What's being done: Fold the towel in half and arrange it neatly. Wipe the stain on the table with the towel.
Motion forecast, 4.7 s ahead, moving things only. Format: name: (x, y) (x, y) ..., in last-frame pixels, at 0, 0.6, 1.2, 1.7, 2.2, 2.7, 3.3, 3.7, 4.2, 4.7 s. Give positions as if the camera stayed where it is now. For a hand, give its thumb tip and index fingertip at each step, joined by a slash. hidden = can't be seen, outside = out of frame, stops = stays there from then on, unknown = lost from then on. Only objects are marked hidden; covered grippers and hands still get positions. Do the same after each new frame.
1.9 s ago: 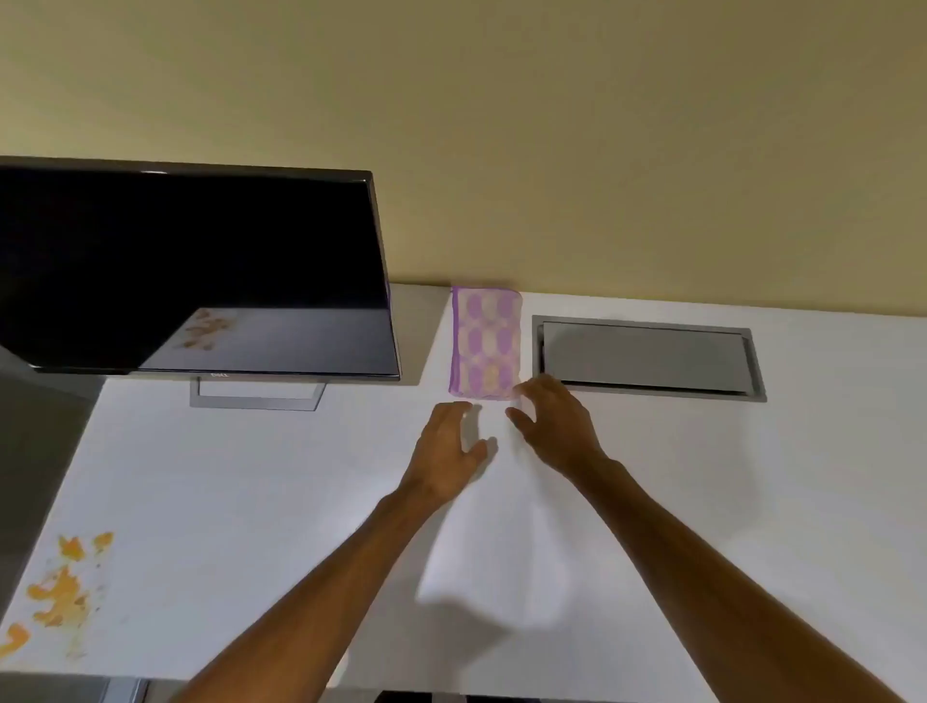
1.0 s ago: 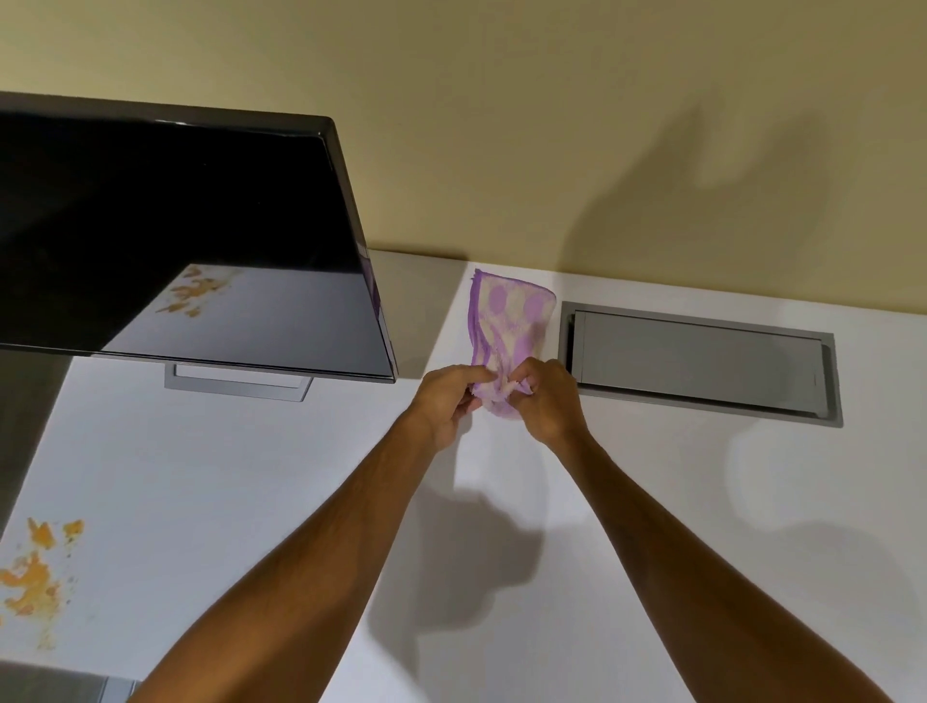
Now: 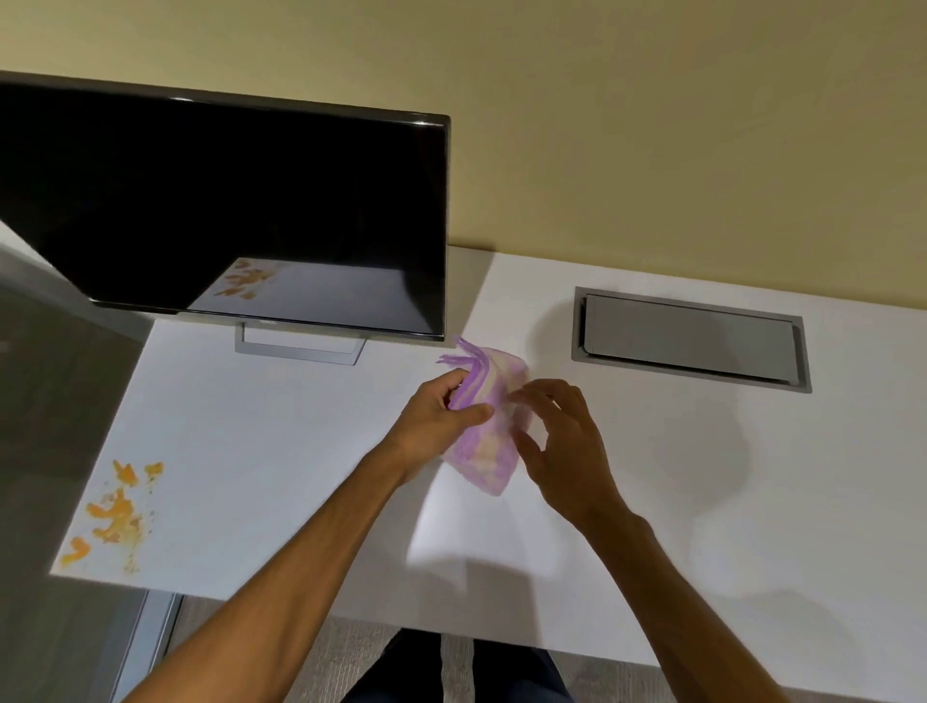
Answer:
purple and cream patterned towel: (488, 415) (379, 513) (236, 599) outside outside (23, 669) (141, 502) (177, 516) (187, 521) (175, 542)
left hand: (493, 408)/(491, 384) (358, 489)/(342, 464) (278, 584)/(300, 572) outside/(177, 698) outside (40, 670)/(50, 633) (195, 642)/(178, 580) (218, 638)/(191, 580) (215, 634)/(185, 584) (218, 654)/(181, 594)
right hand: (510, 425)/(515, 397) (406, 500)/(424, 481) (338, 594)/(313, 567) outside outside (69, 621)/(73, 623) (192, 526)/(187, 506) (186, 530)/(204, 511) (190, 535)/(181, 481) (178, 559)/(167, 509)

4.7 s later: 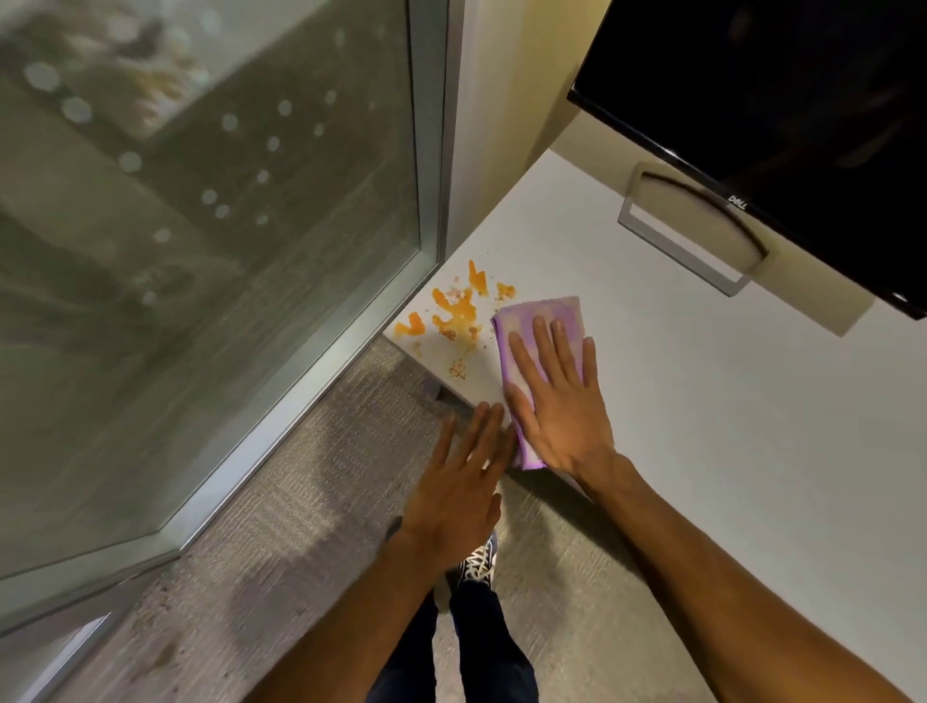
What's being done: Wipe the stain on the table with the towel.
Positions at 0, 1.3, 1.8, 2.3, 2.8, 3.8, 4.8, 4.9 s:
purple and cream patterned towel: (543, 371) (527, 296) (447, 332) (481, 278) (454, 320) (430, 346) (408, 313) (407, 322)
left hand: (504, 503)/(506, 424) (503, 497)/(504, 422) (519, 495)/(501, 426) (506, 507)/(500, 423) (508, 502)/(500, 425) (513, 497)/(495, 437) (499, 490)/(495, 446) (500, 487)/(492, 421)
right hand: (507, 390)/(521, 336) (492, 298)/(512, 257) (428, 352)/(422, 300) (450, 284)/(463, 240) (435, 336)/(438, 284) (412, 377)/(416, 312) (385, 353)/(379, 308) (381, 361)/(375, 308)

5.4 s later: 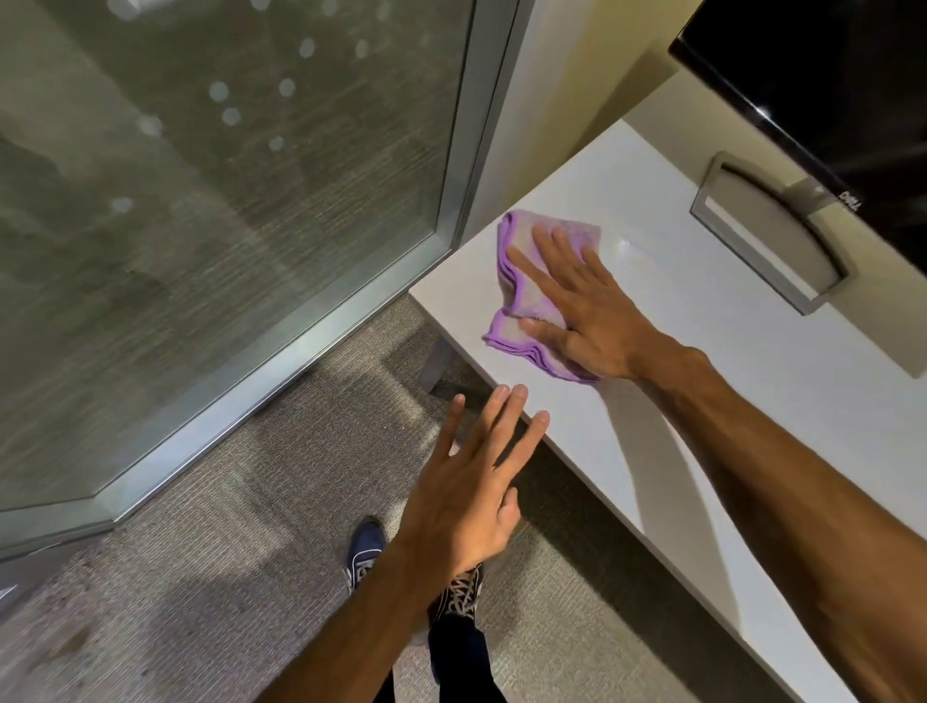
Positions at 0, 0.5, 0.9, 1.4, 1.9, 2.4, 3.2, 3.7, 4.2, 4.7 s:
purple and cream patterned towel: (543, 297) (565, 300) (576, 201) (529, 337) (475, 330) (477, 321) (511, 328) (532, 352) (519, 294) (555, 313)
left hand: (512, 500)/(534, 411) (506, 484)/(519, 397) (498, 479)/(519, 394) (491, 465)/(496, 398) (445, 385)/(447, 356) (522, 339)/(490, 277) (574, 343)/(576, 279) (583, 369)/(607, 333) (586, 297)/(574, 239) (611, 322)/(629, 283)
right hand: (519, 316)/(516, 251) (537, 312)/(558, 249) (550, 193)/(568, 154) (501, 353)/(499, 288) (417, 372)/(440, 283) (581, 375)/(585, 328) (606, 444)/(600, 397) (597, 445)/(596, 396) (589, 430)/(598, 373) (592, 434)/(603, 374)

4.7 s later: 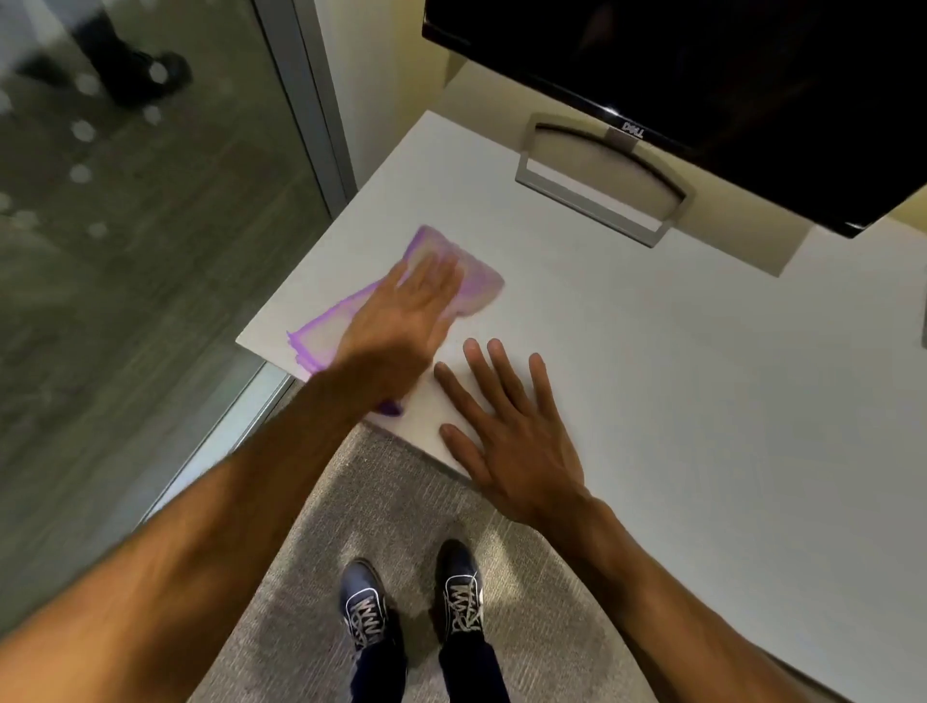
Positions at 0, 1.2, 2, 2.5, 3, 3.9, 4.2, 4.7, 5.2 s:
purple and cream patterned towel: (391, 319) (342, 372) hidden hidden (255, 321) (310, 330) (325, 316) (275, 369) (285, 297)
left hand: (447, 312)/(456, 268) (374, 355)/(354, 322) unknown
right hand: (450, 428)/(450, 365) (453, 425)/(451, 364) (439, 447)/(445, 372) (444, 428)/(430, 372) (437, 423)/(432, 362) (440, 417)/(441, 357) (435, 404)/(439, 346) (441, 386)/(480, 331) (430, 384)/(472, 328)

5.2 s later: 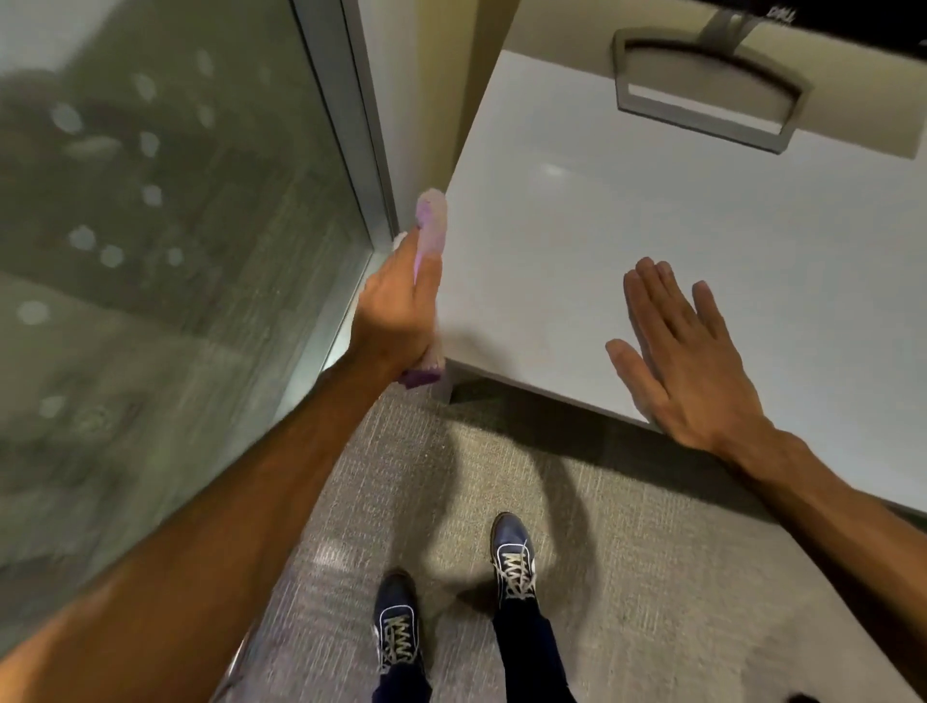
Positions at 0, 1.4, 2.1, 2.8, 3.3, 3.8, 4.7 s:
purple and cream patterned towel: (429, 283) (415, 292) (438, 295) (479, 337) (575, 361) (443, 319) (534, 348)
left hand: (444, 243)/(455, 235) (408, 234)/(420, 236) (502, 316)/(518, 271) (520, 347)/(511, 301) (591, 420)/(608, 357) (419, 348)/(456, 305) (548, 405)/(567, 344)
right hand: (618, 342)/(635, 275) (619, 344)/(629, 279) (635, 339)/(632, 281) (665, 341)/(656, 287) (663, 344)/(649, 294) (668, 347)/(651, 291) (638, 337)/(663, 277)

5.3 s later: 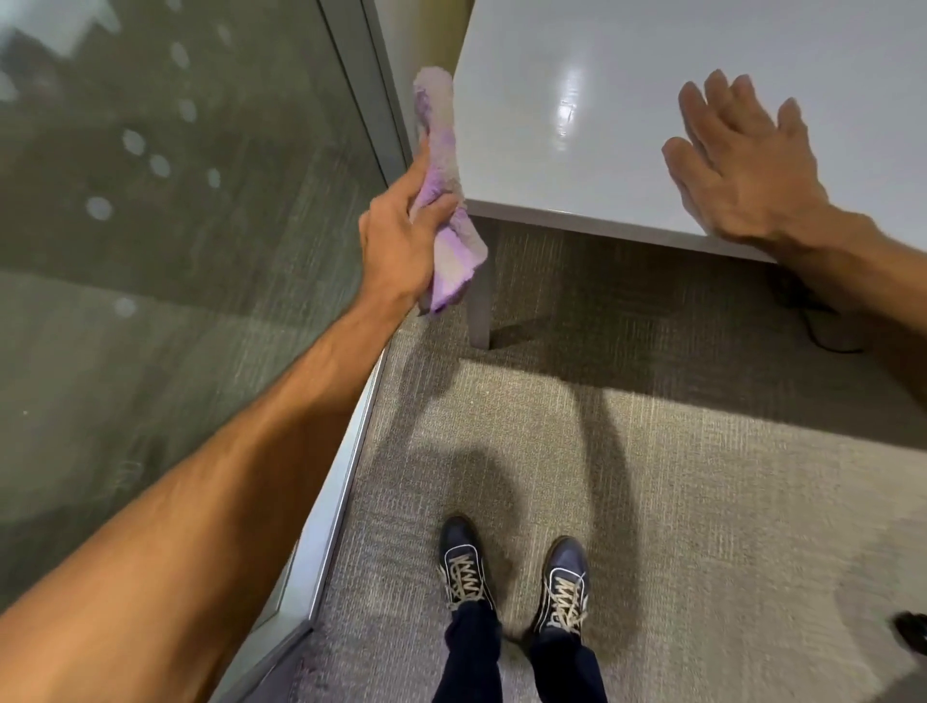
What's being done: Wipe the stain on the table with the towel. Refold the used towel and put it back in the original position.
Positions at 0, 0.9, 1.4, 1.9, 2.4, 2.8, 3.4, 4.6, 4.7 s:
purple and cream patterned towel: (445, 196) (501, 309) (559, 286) (744, 269) outside outside hidden outside outside
left hand: (441, 203)/(423, 158) (486, 294)/(492, 269) (574, 305)/(534, 240) (718, 299)/(630, 135) (894, 176)/outside outside unknown
right hand: (675, 142)/(694, 91) (654, 169)/(664, 130) (581, 298)/(593, 270) (804, 254)/(794, 264) outside outside unknown

